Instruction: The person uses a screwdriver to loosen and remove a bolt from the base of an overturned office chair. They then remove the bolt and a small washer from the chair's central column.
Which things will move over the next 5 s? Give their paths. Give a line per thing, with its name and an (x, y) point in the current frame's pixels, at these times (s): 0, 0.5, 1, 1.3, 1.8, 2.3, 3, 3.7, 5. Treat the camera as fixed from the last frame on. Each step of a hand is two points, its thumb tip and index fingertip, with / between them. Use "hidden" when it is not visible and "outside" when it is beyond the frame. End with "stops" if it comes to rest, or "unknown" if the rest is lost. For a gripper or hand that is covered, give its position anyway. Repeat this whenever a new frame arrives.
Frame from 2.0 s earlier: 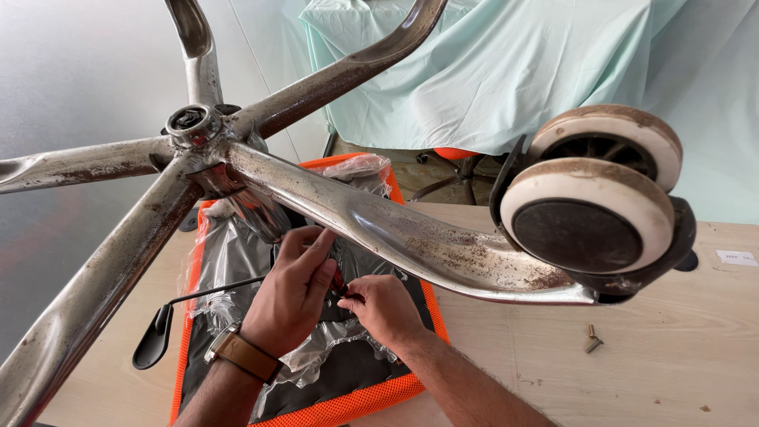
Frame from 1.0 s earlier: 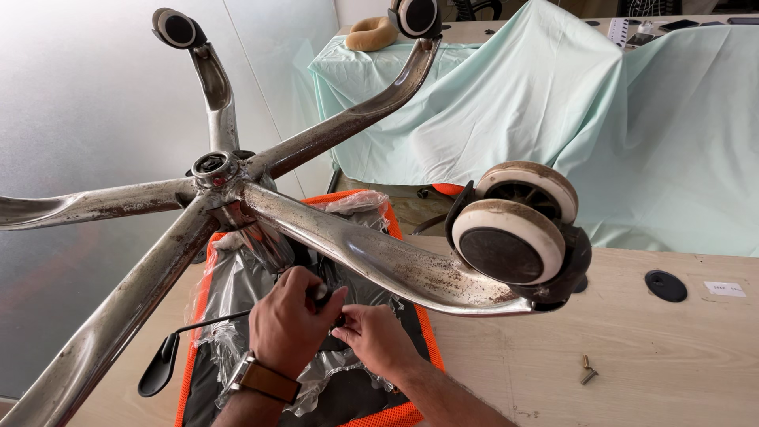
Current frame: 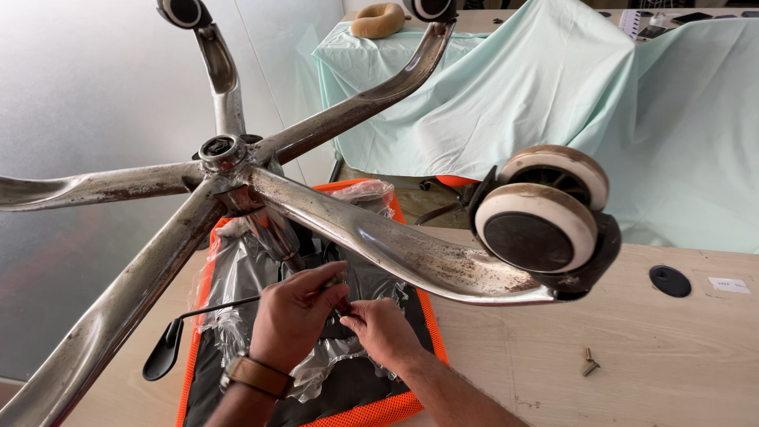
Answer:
red and black screwdriver: (339, 297) (327, 312) (310, 298) (316, 297) (307, 290) (329, 295) (329, 294) (325, 306) (350, 303)
left hand: (341, 285)/(336, 268) (318, 281)/(331, 294) (315, 288)/(318, 267) (300, 305)/(304, 270) (313, 278)/(321, 262) (321, 306)/(321, 281) (335, 305)/(330, 264) (310, 298)/(316, 260) (357, 299)/(359, 269)
right hand: (343, 321)/(348, 327) (342, 333)/(342, 320) (316, 323)/(323, 278) (337, 287)/(339, 254) (333, 300)/(329, 269) (357, 258)/(346, 251) (359, 262)/(347, 258) (312, 322)/(321, 304) (338, 317)/(342, 296)

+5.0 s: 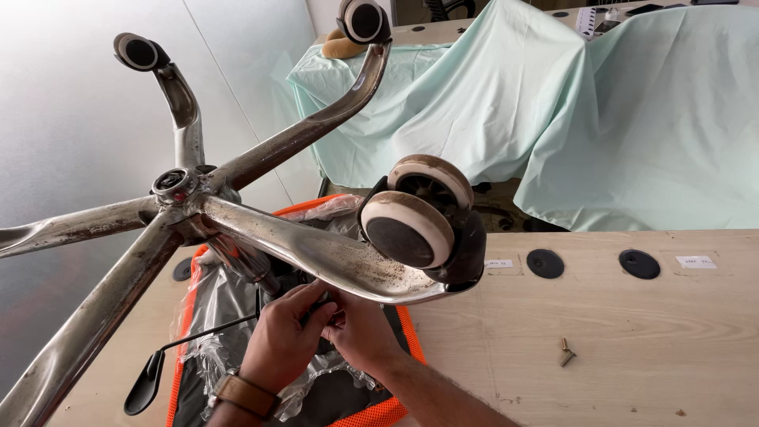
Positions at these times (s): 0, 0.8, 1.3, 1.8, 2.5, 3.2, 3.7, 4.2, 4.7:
red and black screwdriver: (327, 311) (335, 297) (325, 301) (320, 314) (310, 300) (310, 314) (315, 316) (316, 316) (297, 317)
left hand: (331, 306)/(332, 278) (336, 290)/(339, 270) (334, 295)/(316, 283) (311, 308)/(323, 273) (311, 301)/(309, 273) (305, 310)/(301, 281) (306, 305)/(303, 262) (306, 299)/(299, 264) (296, 298)/(283, 294)
right hand: (318, 326)/(321, 306) (327, 320)/(338, 303) (326, 321)/(331, 310) (307, 327)/(318, 315) (303, 330)/(311, 314) (302, 329)/(311, 317) (304, 320)/(306, 307) (307, 320)/(317, 313) (305, 336)/(318, 324)

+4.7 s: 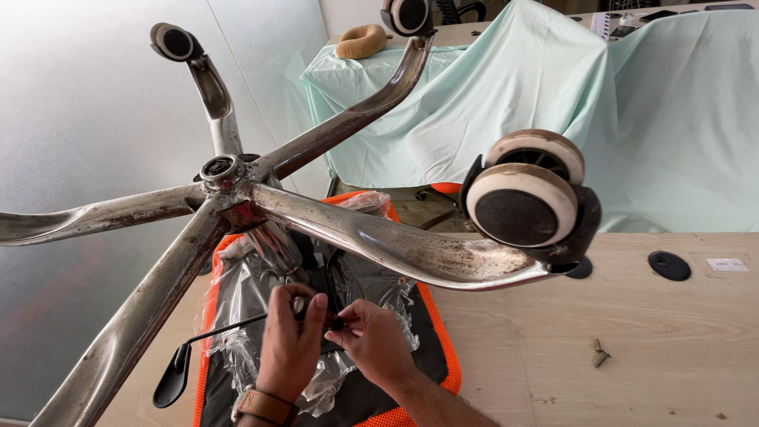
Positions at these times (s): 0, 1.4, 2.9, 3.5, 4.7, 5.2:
left hand: (320, 296)/(306, 293) (320, 295)/(316, 265) (336, 306)/(311, 292) (329, 316)/(313, 306) (339, 305)/(306, 305) (334, 306)/(309, 299)

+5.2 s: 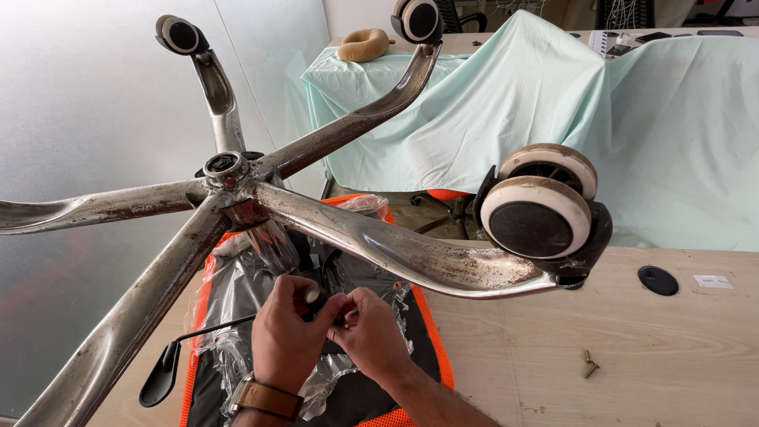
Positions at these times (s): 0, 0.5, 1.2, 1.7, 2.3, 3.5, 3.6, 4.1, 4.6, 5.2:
red and black screwdriver: (323, 307) (325, 309) (319, 315) (317, 310) (329, 321) (330, 309) (327, 315) (332, 313) stops
left hand: (337, 299)/(312, 291) (342, 300)/(314, 295) (342, 304)/(307, 296) (334, 300)/(303, 307) (347, 305)/(317, 302) (343, 306)/(330, 281) (344, 305)/(320, 299) (343, 308)/(329, 275) (336, 308)/(332, 266) (336, 317)/(334, 273)

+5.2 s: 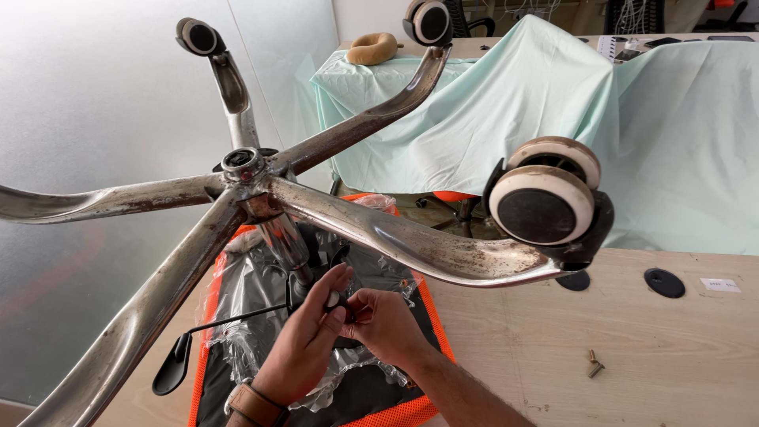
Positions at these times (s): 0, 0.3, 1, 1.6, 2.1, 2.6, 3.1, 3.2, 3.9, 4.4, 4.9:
red and black screwdriver: (343, 308) (337, 310) (328, 314) (331, 319) (307, 331) (273, 338) (267, 348) (267, 347) (286, 333) (288, 333) (299, 351)
left hand: (345, 310)/(342, 268) (354, 297)/(324, 298) (353, 302)/(327, 290) (349, 305)/(321, 303) (298, 311)/(305, 303) (212, 329)/(225, 325) (206, 342)/(220, 338) (205, 343)/(218, 339) (231, 324)/(243, 318) (232, 323)/(245, 318) (275, 334)/(282, 326)
right hand: (337, 327)/(344, 316) (342, 327)/(351, 313) (334, 324)/(344, 319) (334, 330)/(341, 321) (347, 373)/(348, 325) (380, 335)/(366, 312) (357, 327)/(360, 314) (360, 327)/(356, 312) (387, 305)/(382, 301) (415, 285)/(381, 307) (335, 364)/(338, 345)

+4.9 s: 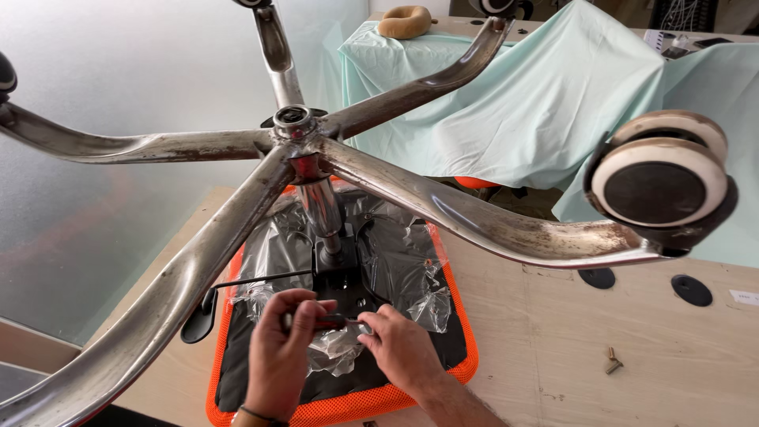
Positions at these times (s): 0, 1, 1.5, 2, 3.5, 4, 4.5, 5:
red and black screwdriver: (327, 321) (291, 333) (363, 318) (392, 315) (404, 319) (398, 320) (390, 305) (395, 304)
left hand: (306, 303)/(312, 296) (250, 308)/(248, 300) (327, 291)/(325, 284) (382, 296)/(375, 282) (406, 312)/(391, 261) (398, 306)/(391, 270) (380, 296)/(364, 262) (389, 298)/(375, 263)
right hand: (357, 339)/(361, 321) (431, 333)/(451, 308) (437, 351)/(473, 321) (438, 352)/(473, 329) (416, 355)/(423, 351) (426, 362)/(421, 343) (418, 356)/(420, 352) (416, 355)/(421, 355)

